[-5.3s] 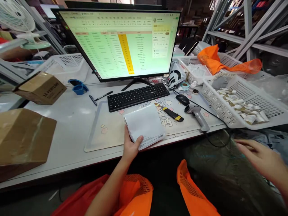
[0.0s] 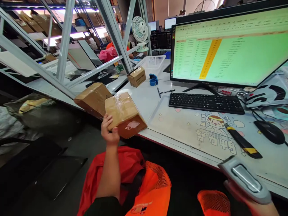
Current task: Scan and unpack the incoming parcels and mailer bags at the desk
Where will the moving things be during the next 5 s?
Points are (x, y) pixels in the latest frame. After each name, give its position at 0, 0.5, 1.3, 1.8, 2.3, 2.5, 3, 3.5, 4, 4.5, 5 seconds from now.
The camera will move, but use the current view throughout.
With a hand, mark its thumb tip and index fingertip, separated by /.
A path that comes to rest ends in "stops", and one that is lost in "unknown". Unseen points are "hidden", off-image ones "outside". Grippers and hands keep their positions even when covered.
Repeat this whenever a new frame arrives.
grey barcode scanner: hidden hidden (205, 169) (230, 181) (228, 180) (227, 180) outside outside stops
taped cardboard box with shipping label: (125, 115) (116, 120) (155, 125) (157, 120) (154, 119) (157, 119) (151, 120) (151, 116) (151, 115) (180, 123) (180, 120)
black and yellow utility knife: (243, 142) (243, 142) (243, 142) (243, 142) (243, 142) (243, 142) (243, 142) (243, 142) (243, 142) (244, 144) (206, 156)
left hand: (116, 129)/(112, 122) (110, 142)/(86, 122) (140, 141)/(129, 116) (147, 135)/(134, 111) (145, 136)/(135, 114) (152, 138)/(139, 115) (140, 135)/(131, 113) (134, 122)/(135, 107) (131, 105)/(134, 101) (171, 136)/(172, 121) (187, 145)/(185, 136)

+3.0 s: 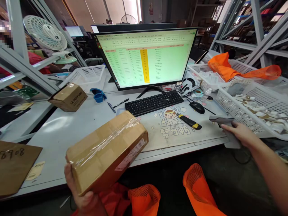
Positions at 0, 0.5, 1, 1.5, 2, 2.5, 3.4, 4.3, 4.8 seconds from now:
taped cardboard box with shipping label: (107, 152) (107, 145) (109, 141) (141, 139) (141, 135) (140, 136) (143, 136) (128, 139) (130, 140)
black and yellow utility knife: (190, 122) (190, 122) (190, 122) (192, 126) (174, 157) (208, 115) (192, 135) (165, 158) (173, 133)
left hand: (95, 186)/(67, 164) (81, 171)/(74, 148) (67, 147)/(73, 136) (138, 158)/(132, 140) (158, 154)/(151, 149) (157, 156)/(149, 152) (150, 157)/(150, 153) (80, 136)/(91, 124) (138, 166)/(134, 157)
right hand: (220, 126)/(222, 128) (177, 109)/(176, 106) (169, 105)/(171, 102) (192, 130)/(189, 121) (179, 164)/(173, 151) (210, 122)/(208, 116) (194, 140)/(189, 131) (169, 163)/(164, 154) (175, 139)/(172, 131)

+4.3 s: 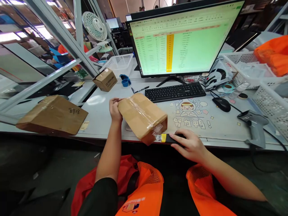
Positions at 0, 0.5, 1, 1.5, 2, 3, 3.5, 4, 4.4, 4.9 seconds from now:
taped cardboard box with shipping label: (143, 118) (144, 116) (163, 118) (160, 119) (166, 118) (164, 117) (168, 116) stops
black and yellow utility knife: (171, 139) (184, 121) (193, 122) (161, 117) (204, 102) (180, 115) (236, 98) (182, 114) (237, 102) (192, 110)
left hand: (110, 106)/(118, 100) (147, 138)/(145, 129) (146, 130)/(140, 121) (160, 134)/(158, 130) (161, 134)/(159, 131) (162, 135)/(160, 132) stops
right hand: (174, 144)/(171, 136) (185, 127)/(183, 119) (196, 127)/(188, 117) (165, 118)/(171, 119) (202, 104)/(201, 105) (189, 119)/(186, 115) (234, 101)/(236, 98) (187, 118)/(188, 113) (238, 103)/(244, 107) (196, 109)/(194, 110)

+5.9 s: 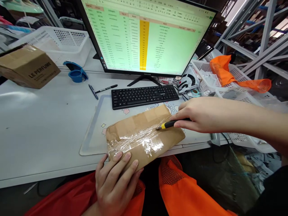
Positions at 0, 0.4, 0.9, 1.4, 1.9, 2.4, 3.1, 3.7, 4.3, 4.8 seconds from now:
taped cardboard box with shipping label: (145, 137) (145, 137) (146, 139) (147, 132) (147, 133) (152, 135) (138, 149) (112, 184) (103, 176) (102, 158)
black and yellow utility knife: (170, 124) (179, 119) (201, 107) (150, 147) (157, 132) (201, 103) (188, 134) stops
left hand: (137, 164)/(137, 164) (136, 165)/(137, 164) (138, 164)/(138, 164) (153, 165)/(163, 162) (152, 164)/(159, 163) (150, 161)/(156, 164) (151, 163)/(148, 151) (114, 162)/(120, 155) (96, 176)/(108, 174) (94, 132)/(89, 112)
right hand: (176, 122)/(172, 123) (182, 119)/(181, 121) (201, 106)/(203, 108) (157, 152)/(149, 142) (160, 133)/(161, 130) (201, 106)/(199, 103) (163, 143)/(159, 124) (133, 151)/(126, 142) (155, 133)/(151, 117) (162, 124)/(160, 116)

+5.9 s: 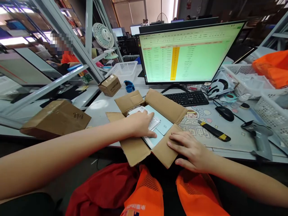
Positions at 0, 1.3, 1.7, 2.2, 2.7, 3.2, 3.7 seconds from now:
taped cardboard box with shipping label: (149, 127) (151, 126) (150, 126) (148, 127) (148, 127) (148, 127) (146, 122)
flat white printed packets: (147, 119) (201, 122) (198, 129) stops
wad of clear bubble wrap: hidden hidden hidden (131, 110) (130, 84) (150, 95) (183, 102)
left hand: (155, 134)/(152, 114) (139, 112)/(141, 108) (135, 113)/(140, 116) (128, 110)/(136, 111) (120, 77)/(124, 71) (137, 95)/(144, 91) (137, 126)/(133, 113)
right hand: (176, 161)/(168, 143) (206, 115)/(208, 112) (201, 117)/(200, 110) (211, 122)/(209, 116) (180, 103)/(175, 91) (146, 100)/(144, 94) (184, 107)/(184, 102)

